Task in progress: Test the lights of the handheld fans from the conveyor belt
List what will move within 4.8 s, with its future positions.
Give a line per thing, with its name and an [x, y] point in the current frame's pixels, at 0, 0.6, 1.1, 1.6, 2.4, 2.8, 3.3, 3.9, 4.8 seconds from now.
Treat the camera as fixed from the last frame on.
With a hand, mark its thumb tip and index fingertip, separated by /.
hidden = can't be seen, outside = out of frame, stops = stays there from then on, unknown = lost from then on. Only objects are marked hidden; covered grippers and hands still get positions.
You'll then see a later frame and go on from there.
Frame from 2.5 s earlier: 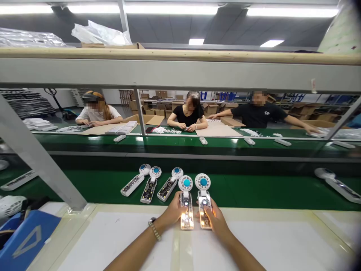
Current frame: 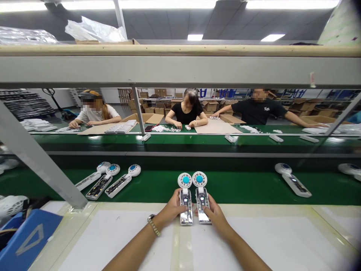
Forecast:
white handheld fan with blue hub: [186, 199] [188, 205] [170, 180] [37, 176] stops
white handheld fan with blue hub: [201, 198] [205, 203] [75, 174] stops
white handheld fan with blue hub: [293, 180] [293, 180] [293, 180] [255, 177] [194, 199] [193, 198] [196, 197] [196, 197] [198, 180]
left hand: [190, 207]/[187, 191] [186, 197]/[190, 191] [163, 174]/[160, 175] [163, 191]/[165, 186] [183, 194]/[189, 182] [184, 194]/[190, 181] [184, 195]/[189, 182] [184, 194]/[189, 181] [183, 193]/[182, 176]
right hand: [202, 203]/[202, 192] [206, 200]/[201, 196] [214, 173]/[215, 171] [241, 177]/[241, 179] [194, 209]/[189, 198] [195, 209]/[189, 198] [195, 213]/[189, 195] [196, 214]/[190, 196] [200, 194]/[201, 181]

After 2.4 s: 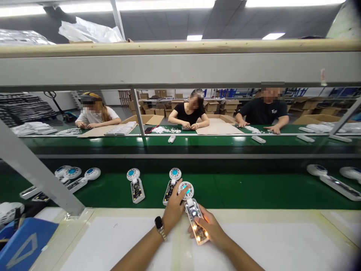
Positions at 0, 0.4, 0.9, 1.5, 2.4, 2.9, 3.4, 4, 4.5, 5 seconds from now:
white handheld fan with blue hub: [193, 212] [192, 213] [195, 212] [195, 212] [197, 192] [80, 188] stops
white handheld fan with blue hub: [333, 181] [333, 181] [333, 181] [333, 181] [333, 181] [333, 181] [277, 195] [172, 221] [181, 219] [186, 216]
left hand: [183, 199]/[189, 186] [184, 199]/[190, 186] [184, 199]/[189, 186] [184, 199]/[189, 185] [184, 197]/[182, 180] [183, 196]/[181, 179] [184, 197]/[182, 180] [182, 197]/[185, 181] [182, 198]/[188, 185] [182, 198]/[188, 185]
right hand: [195, 216]/[190, 203] [196, 216]/[189, 203] [196, 221]/[190, 201] [196, 221]/[190, 202] [201, 199]/[202, 185] [249, 179]/[243, 188] unknown

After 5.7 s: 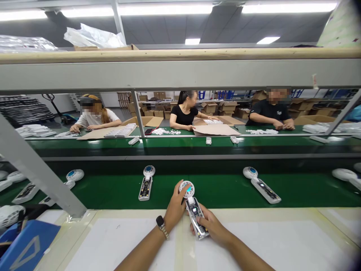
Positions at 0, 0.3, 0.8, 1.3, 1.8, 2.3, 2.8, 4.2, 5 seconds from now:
white handheld fan with blue hub: [194, 210] [194, 209] [194, 209] [194, 193] [87, 188] stops
white handheld fan with blue hub: [262, 185] [262, 185] [262, 185] [262, 185] [262, 185] [214, 188] [194, 213] stops
left hand: [184, 199]/[190, 185] [185, 199]/[190, 185] [184, 199]/[190, 185] [184, 198]/[188, 182] [182, 196]/[176, 178] [183, 195]/[182, 179] [185, 199]/[190, 186] stops
right hand: [195, 217]/[190, 205] [195, 217]/[191, 205] [195, 217]/[190, 204] [197, 202]/[195, 189] [230, 182]/[230, 180] [209, 194]/[212, 191] [195, 216]/[191, 207] stops

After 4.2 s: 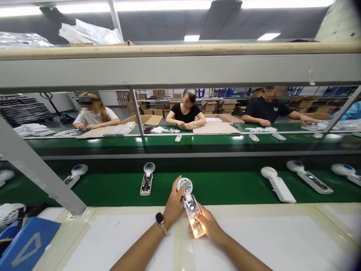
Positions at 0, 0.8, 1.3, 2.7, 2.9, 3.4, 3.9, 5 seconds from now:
white handheld fan with blue hub: [191, 208] [192, 208] [192, 208] [95, 192] stops
white handheld fan with blue hub: [278, 184] [278, 184] [278, 184] [222, 180] [224, 182] [191, 221] [195, 221] [197, 219]
left hand: [185, 195]/[189, 184] [184, 196]/[189, 183] [184, 196]/[189, 183] [184, 193]/[185, 179] [185, 194]/[185, 180] [188, 197]/[195, 187] stops
right hand: [196, 212]/[188, 206] [195, 214]/[189, 204] [195, 214]/[188, 205] [214, 189]/[219, 179] [221, 187]/[228, 180] [198, 215]/[194, 207] [200, 217]/[195, 210] [201, 219]/[197, 210]

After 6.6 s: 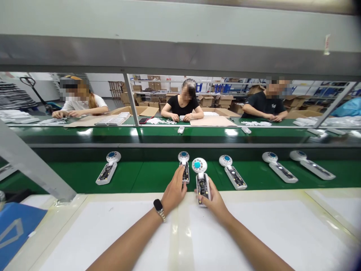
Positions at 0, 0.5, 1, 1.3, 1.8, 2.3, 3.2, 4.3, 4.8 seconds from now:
white handheld fan with blue hub: [201, 181] [84, 170] stops
white handheld fan with blue hub: [184, 166] [174, 166] [167, 168] [170, 192] [171, 194] stops
white handheld fan with blue hub: [232, 172] [232, 172] [219, 174] [204, 199] [196, 195] [197, 194] [198, 195] stops
left hand: [185, 182]/[186, 167] [175, 173]/[174, 169] [174, 168]/[171, 167] [173, 191]/[172, 184] [174, 201]/[176, 188] [176, 201]/[176, 189] [176, 204]/[177, 189] [176, 205]/[177, 189] [175, 198]/[178, 188]
right hand: [199, 193]/[203, 175] [209, 171]/[208, 165] [211, 174]/[213, 176] [201, 193]/[200, 186] [200, 202]/[197, 189] [200, 204]/[197, 188] [200, 206]/[197, 188] [200, 207]/[198, 186] [202, 206]/[197, 189]

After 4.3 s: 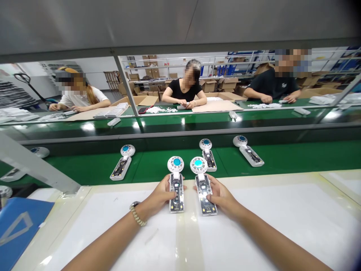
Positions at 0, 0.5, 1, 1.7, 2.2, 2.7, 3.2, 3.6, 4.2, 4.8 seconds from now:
white handheld fan with blue hub: [176, 184] [177, 184] [159, 170] [130, 159] stops
white handheld fan with blue hub: [203, 185] [204, 186] [210, 164] [193, 157] stops
white handheld fan with blue hub: [208, 154] [208, 154] [208, 154] [178, 157] [181, 180] stops
white handheld fan with blue hub: [248, 151] [248, 151] [248, 151] [215, 161] [205, 184] [199, 182] [201, 182] [202, 181] [205, 180] [206, 180]
left hand: [180, 194]/[181, 178] [179, 187]/[181, 177] [164, 155]/[166, 163] [186, 161]/[181, 161] [186, 187]/[183, 173] [186, 189]/[186, 174] [188, 187]/[188, 175] [188, 190]/[187, 174] stops
right hand: [206, 196]/[202, 174] [208, 195]/[202, 177] [208, 151]/[204, 156] [205, 162]/[207, 161] [204, 185]/[202, 170] [203, 185]/[202, 171] [203, 186]/[202, 171] [204, 186]/[202, 171] [204, 188]/[202, 171] [203, 189]/[201, 171]

